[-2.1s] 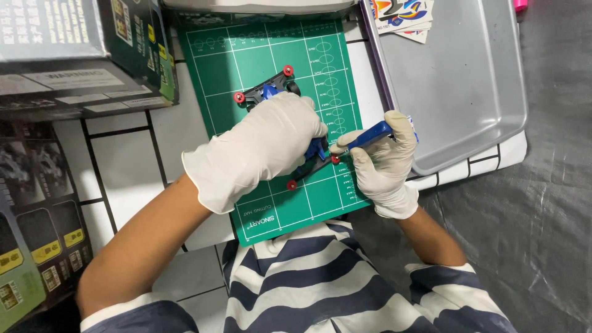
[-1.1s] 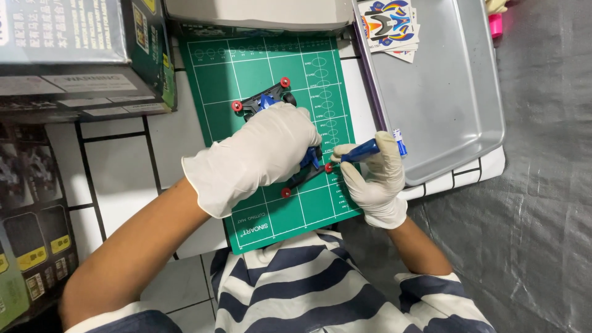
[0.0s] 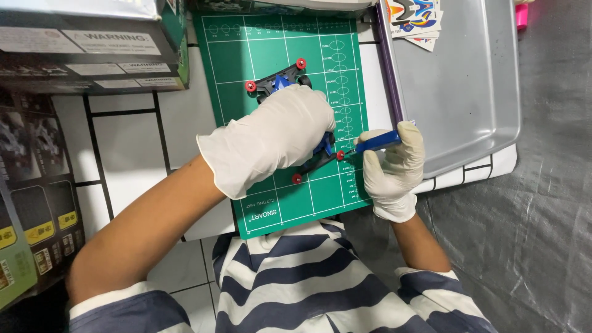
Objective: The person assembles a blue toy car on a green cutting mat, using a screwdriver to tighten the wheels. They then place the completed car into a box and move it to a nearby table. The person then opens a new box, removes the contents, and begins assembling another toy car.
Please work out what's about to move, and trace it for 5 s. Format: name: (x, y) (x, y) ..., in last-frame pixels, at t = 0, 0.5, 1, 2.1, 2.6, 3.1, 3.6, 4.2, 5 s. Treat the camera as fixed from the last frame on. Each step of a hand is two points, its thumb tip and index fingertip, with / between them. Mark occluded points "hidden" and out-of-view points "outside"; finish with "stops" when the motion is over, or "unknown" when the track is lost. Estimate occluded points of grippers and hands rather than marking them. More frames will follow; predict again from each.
blue toy car with red rollers: (297, 121) (300, 120) (300, 120) (300, 118) (299, 118) (299, 119) (293, 114) (299, 170) (294, 166)
blue-handled screwdriver: (375, 143) (360, 163) (338, 171) (334, 178) (332, 178) (323, 193) (382, 177) (372, 115) (355, 114)
left hand: (309, 146)/(310, 134) (304, 140)/(313, 126) (308, 144)/(311, 122) (310, 145)/(314, 121) (311, 146)/(311, 120) (303, 134)/(309, 126) (307, 152)/(312, 148) (296, 208)/(322, 181) (292, 165)/(260, 168)
right hand: (366, 150)/(408, 122) (351, 170)/(398, 139) (334, 179)/(364, 154) (324, 178)/(328, 167) (325, 177)/(331, 166) (314, 192)/(335, 196) (366, 177)/(413, 169) (363, 125)/(396, 89) (347, 125)/(373, 89)

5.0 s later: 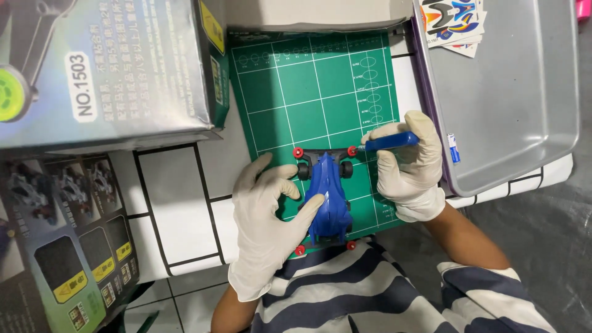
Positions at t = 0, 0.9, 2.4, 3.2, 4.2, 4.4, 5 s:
blue-handled screwdriver: (388, 142) (384, 147) (375, 141) (384, 139) (311, 137) (304, 144) (305, 145)
right hand: (380, 152)/(408, 118) (378, 155)/(398, 123) (377, 149)/(385, 131) (384, 150)/(401, 123) (320, 141)/(319, 117) (315, 142)/(307, 129) (295, 142)/(296, 130)

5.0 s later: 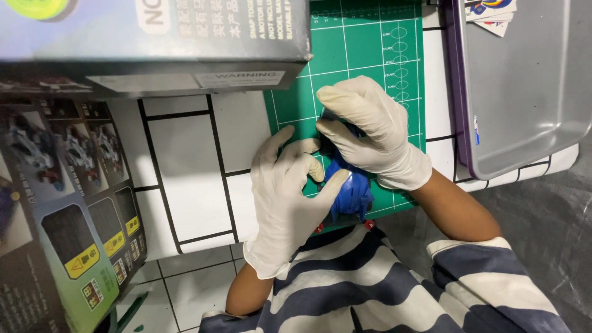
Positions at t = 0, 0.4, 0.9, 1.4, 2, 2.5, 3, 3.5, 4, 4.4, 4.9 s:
blue toy car with red rollers: (346, 180) (362, 183) (369, 175) (375, 129) outside outside outside (352, 3) (358, 44) (368, 18) (362, 13)
blue-handled screwdriver: (330, 115) (514, 96) (493, 77) (484, 81) stops
open grey cardboard box for the blue car: outside outside outside outside outside outside outside outside (364, 17) (364, 17) (343, 18)
colourful sticker sheet: (488, 7) (488, 7) (488, 7) (488, 7) (488, 7) (488, 7) outside outside outside (417, 5) hidden
left hand: (343, 166)/(311, 182) (351, 173)/(322, 189) (379, 182)/(339, 178) (380, 151)/(349, 81) outside outside outside (384, 29)/(385, 45) (353, 83)/(343, 30) (359, 71)/(348, 12) (347, 61)/(350, 6)
right hand: (319, 111)/(325, 96) (493, 114)/(556, 73) (491, 87)/(494, 78) (504, 91)/(522, 65) (512, 99)/(558, 59) (492, 87)/(519, 54) outside outside outside (444, 1)/outside (425, 20)/outside

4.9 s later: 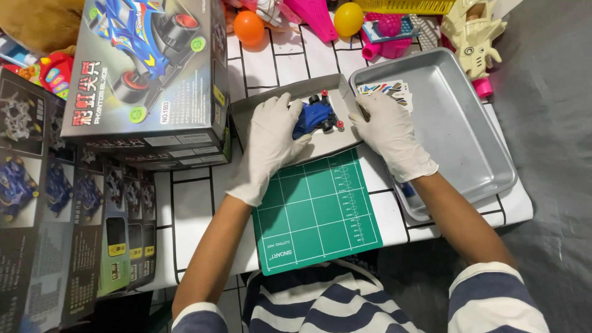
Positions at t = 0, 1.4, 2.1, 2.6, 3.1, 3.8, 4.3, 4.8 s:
blue toy car with red rollers: (305, 118) (458, 178) outside outside outside outside outside outside
open grey cardboard box for the blue car: (296, 122) (480, 196) outside outside outside outside outside outside
colourful sticker sheet: hidden (515, 175) outside outside outside outside outside outside
left hand: (303, 145)/(298, 116) (365, 197)/(320, 170) outside/(352, 311) outside outside outside outside outside
right hand: (351, 119)/(356, 106) (584, 202)/outside outside outside unknown

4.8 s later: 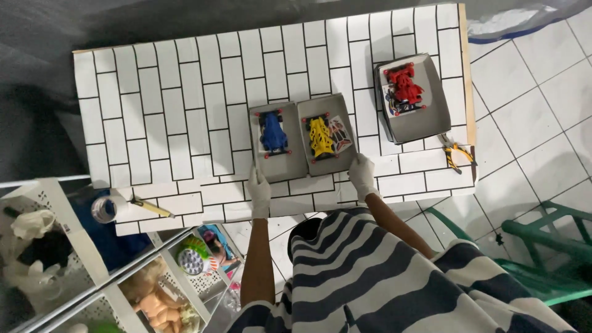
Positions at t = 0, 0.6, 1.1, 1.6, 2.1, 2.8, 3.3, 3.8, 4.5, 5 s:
blue toy car with red rollers: (272, 132) (307, 106) hidden hidden hidden hidden hidden hidden hidden hidden
open grey cardboard box for the blue car: (278, 141) (304, 117) hidden hidden hidden hidden hidden hidden hidden hidden
open cardboard box with yellow toy car: (327, 134) (347, 120) (336, 118) (338, 108) (351, 106) (384, 60) (391, 45) (383, 37) (383, 37) hidden
open cardboard box with red toy car: (413, 98) (413, 98) (413, 98) (413, 98) (403, 103) (437, 60) (447, 47) (433, 30) (433, 30) hidden
left hand: (257, 171)/(253, 162) (295, 146)/(292, 138) (312, 149)/(309, 138) (319, 139)/(321, 141) (330, 133)/(328, 131) (362, 94)/(361, 94) (363, 82)/(362, 80) (273, 124)/(297, 127) outside outside
right hand: (355, 161)/(350, 158) (373, 153)/(370, 148) (365, 147)/(360, 146) (365, 139)/(365, 139) (413, 141)/(427, 145) (438, 107)/(448, 109) (448, 95)/(457, 99) (432, 105)/(410, 108) (245, 192)/(248, 201) outside

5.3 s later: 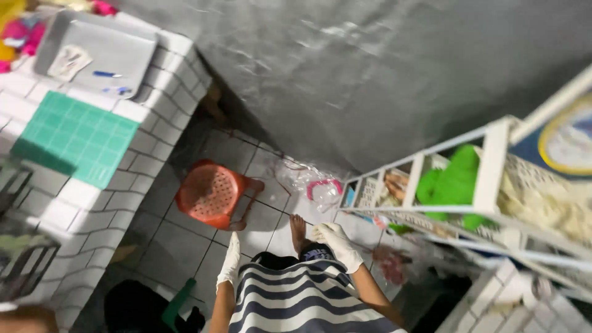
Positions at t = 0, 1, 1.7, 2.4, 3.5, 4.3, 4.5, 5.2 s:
Phantom Blade toy car kit box: hidden outside outside outside (61, 135) (59, 134) (45, 132) (51, 144)
left hand: (234, 239)/(231, 231) (156, 296)/(159, 290) (1, 140)/outside outside (87, 161)/(59, 187) (120, 154)/(79, 181) (111, 150)/(65, 175) (83, 169)/(33, 177)
right hand: (316, 226)/(311, 230) (199, 136)/(201, 143) (42, 99)/(42, 109) outside (86, 120)/(83, 96) (51, 92)/(46, 82) (57, 96)/(50, 88) (84, 99)/(81, 104)

